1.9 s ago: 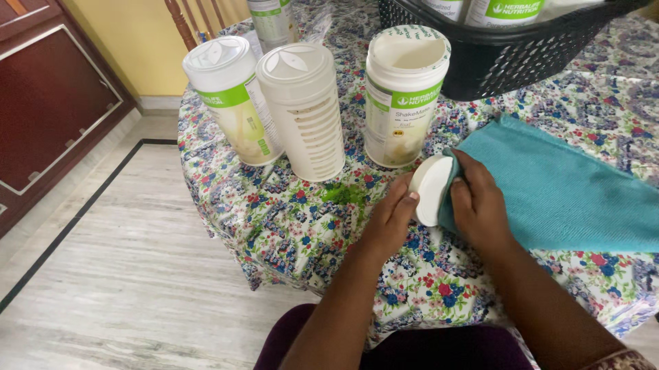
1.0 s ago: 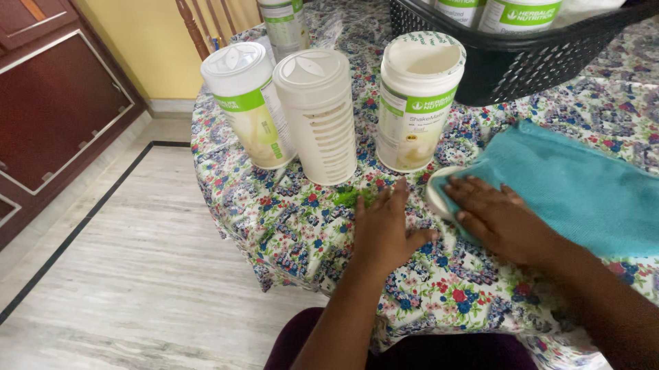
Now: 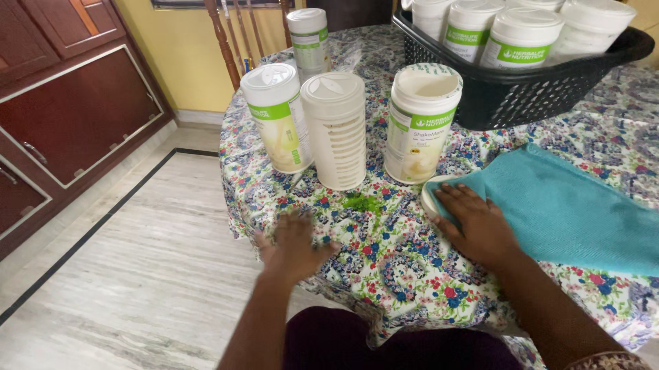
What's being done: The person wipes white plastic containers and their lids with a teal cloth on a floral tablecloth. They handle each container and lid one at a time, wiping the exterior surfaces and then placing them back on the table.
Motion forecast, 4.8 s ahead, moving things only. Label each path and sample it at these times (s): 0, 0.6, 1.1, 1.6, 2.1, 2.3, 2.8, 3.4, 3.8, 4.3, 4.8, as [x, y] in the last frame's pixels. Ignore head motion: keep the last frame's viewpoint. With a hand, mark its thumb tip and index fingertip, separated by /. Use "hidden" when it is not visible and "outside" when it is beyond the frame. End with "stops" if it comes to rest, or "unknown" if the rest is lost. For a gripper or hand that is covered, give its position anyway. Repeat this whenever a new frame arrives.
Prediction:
white round plastic lid: [445, 197] [433, 207] [435, 233] [435, 230] [431, 225] [432, 227] [431, 229] [432, 231] [431, 216] [439, 220] [435, 251]
teal cloth: [556, 211] [551, 216] [553, 219] [540, 209] [530, 206] [534, 205] [528, 204] [527, 199] [529, 199] [538, 199] [537, 203]
left hand: [336, 247]/[304, 213] [398, 220]/[381, 211] [436, 268]/[413, 196] [437, 267]/[406, 192] [435, 262]/[403, 191] [437, 262]/[405, 189] [437, 263]/[403, 192] [435, 265]/[407, 194] [418, 237]/[404, 188] [435, 252]/[409, 189] [442, 278]/[417, 198]
right hand: [435, 220]/[439, 189] [431, 224]/[427, 199] [442, 229]/[434, 205] [457, 237]/[443, 218] [455, 240]/[445, 233] [441, 219]/[432, 206] [429, 218]/[424, 208] [438, 227]/[431, 209] [440, 227]/[436, 209] [457, 206]/[459, 196] [458, 210]/[462, 206]

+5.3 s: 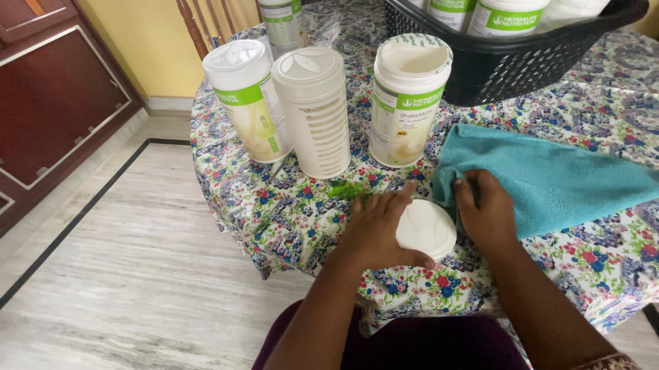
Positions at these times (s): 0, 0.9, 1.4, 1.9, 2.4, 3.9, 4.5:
white round plastic lid: [425, 230] [413, 209] [414, 217] [411, 210] [421, 214] [409, 206] [408, 209]
teal cloth: [530, 177] [516, 183] [519, 180] [513, 179] [527, 179] [507, 185] [510, 185]
left hand: [424, 268]/[403, 187] [423, 245]/[385, 174] [426, 244]/[381, 172] [426, 244]/[382, 170] [427, 243]/[386, 173] [424, 236]/[385, 171] [422, 238]/[384, 171]
right hand: [459, 181]/[465, 177] [417, 229]/[411, 220] [407, 204]/[407, 196] [410, 216]/[407, 210] [408, 193]/[411, 184] [426, 229]/[411, 217] [410, 205]/[396, 188]

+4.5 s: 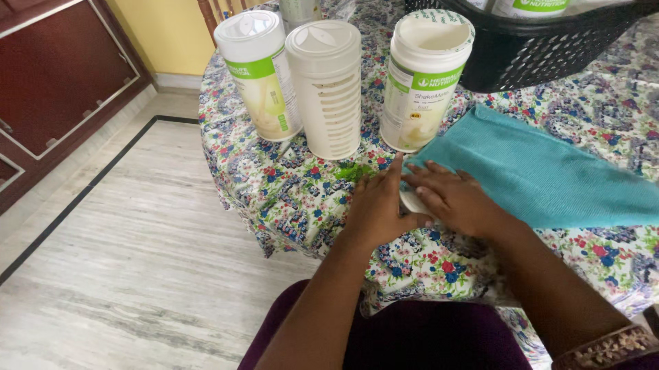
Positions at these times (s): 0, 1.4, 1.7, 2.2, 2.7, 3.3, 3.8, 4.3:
white round plastic lid: [418, 195] [415, 193] [419, 190] [424, 191] [429, 191] [422, 187] [420, 184] [417, 180]
teal cloth: [525, 175] [524, 174] [520, 170] [513, 169] [560, 177] [550, 186] [518, 184] [554, 181]
left hand: [430, 225]/[396, 156] [430, 224]/[393, 151] [431, 224]/[391, 154] [425, 218]/[393, 151] [432, 222]/[396, 159] [423, 221]/[393, 160] [418, 217]/[392, 154] [413, 209]/[410, 177]
right hand: [420, 192]/[406, 174] [423, 192]/[409, 175] [462, 216]/[442, 211] [421, 200]/[399, 177] [461, 185]/[455, 170] [449, 223]/[432, 211] [415, 197]/[404, 181] [465, 178]/[464, 171]

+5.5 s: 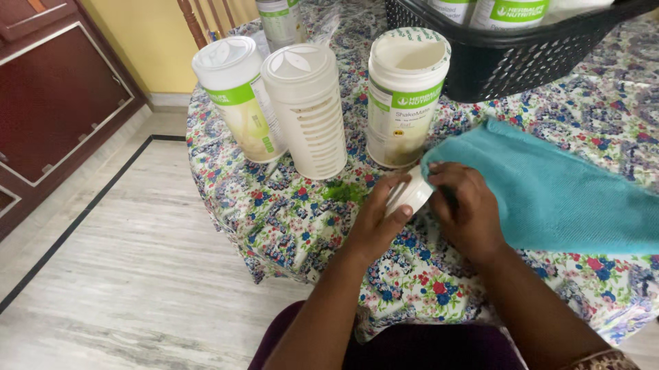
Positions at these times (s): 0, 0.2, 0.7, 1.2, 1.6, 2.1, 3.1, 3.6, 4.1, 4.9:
white round plastic lid: [411, 193] [413, 197] [400, 198] [395, 197] [400, 205] [395, 208] [385, 203] stops
teal cloth: [541, 192] [538, 193] [529, 200] [529, 197] [527, 204] [523, 200] [520, 204] [502, 210] [506, 210] [522, 218]
left hand: [406, 208]/[408, 180] [401, 211]/[414, 181] [397, 205]/[405, 170] [394, 205]/[401, 170] [392, 210]/[398, 173] [375, 201]/[399, 173] [351, 191]/[380, 171] [364, 193]/[384, 171] [369, 191]/[389, 170] [362, 192]/[358, 170]
right hand: [435, 192]/[439, 177] [437, 188]/[448, 176] [419, 182]/[428, 173] [414, 183]/[421, 171] [421, 181]/[427, 177] [414, 183]/[417, 172] [420, 183]/[426, 178] [389, 207]/[384, 184] [400, 202]/[394, 184] [419, 223]/[408, 216]

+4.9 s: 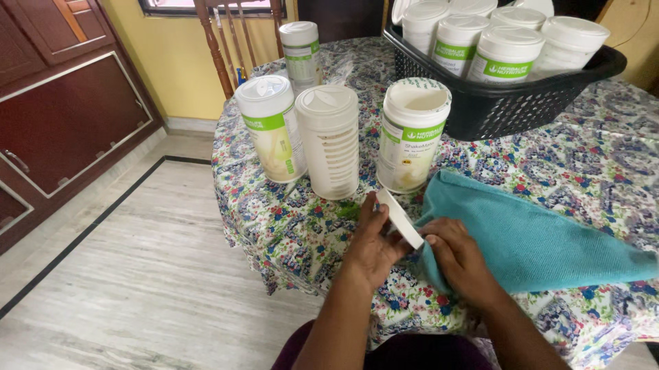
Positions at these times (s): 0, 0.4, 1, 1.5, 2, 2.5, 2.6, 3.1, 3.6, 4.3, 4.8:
white round plastic lid: [399, 219] [390, 228] [368, 234] [357, 213] [343, 228] stops
teal cloth: [520, 234] [522, 258] [491, 256] [566, 206] [574, 215] [578, 229] [589, 234] [556, 283] [574, 272] [551, 248] [539, 272]
open white ShakeMate container with green label: [411, 138] [411, 138] [411, 138] [411, 138] [411, 138] [452, 158] [462, 165] [414, 181] [417, 180] [446, 185] [441, 193]
left hand: [382, 208]/[377, 191] [374, 220]/[399, 218] [342, 216]/[379, 201] [375, 230]/[343, 188] [425, 206]/[385, 161] [437, 171]/[429, 155] [429, 179]/[428, 171] [415, 185]/[417, 182] [414, 200]/[382, 182] [440, 213]/[421, 183] [430, 207]/[401, 190]
right hand: [431, 237]/[421, 231] [420, 227]/[411, 223] [383, 288]/[383, 243] [498, 205]/[501, 189] [490, 213]/[493, 191] [499, 209]/[503, 203] [513, 204]/[518, 198] [471, 237]/[478, 220] [505, 209]/[503, 202] [463, 230]/[470, 199] [458, 227]/[464, 193]

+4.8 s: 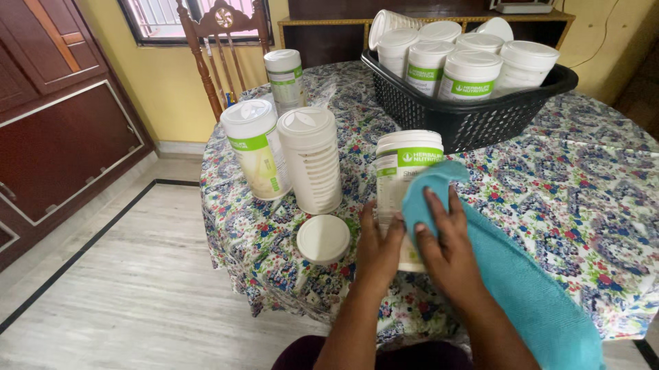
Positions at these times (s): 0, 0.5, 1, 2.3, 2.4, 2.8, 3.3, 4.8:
teal cloth: [499, 267] [497, 282] [440, 253] outside [158, 325] outside [223, 355] [213, 366]
open white ShakeMate container with green label: [408, 199] [401, 221] [392, 214] [121, 294] [116, 293] [129, 297] [149, 282] [136, 322]
left hand: [399, 213]/[374, 200] [396, 228]/[378, 207] [373, 224]/[364, 204] [95, 315]/[131, 283] [96, 316]/[127, 291] [126, 313]/[120, 294] [143, 331]/[110, 302] [154, 351]/[119, 323]
right hand: [425, 231]/[430, 198] [416, 237]/[416, 203] [433, 208]/[420, 190] [163, 328]/[169, 276] [155, 354]/[138, 319] [182, 320]/[191, 272] [186, 306]/[197, 259] [164, 333]/[171, 285]

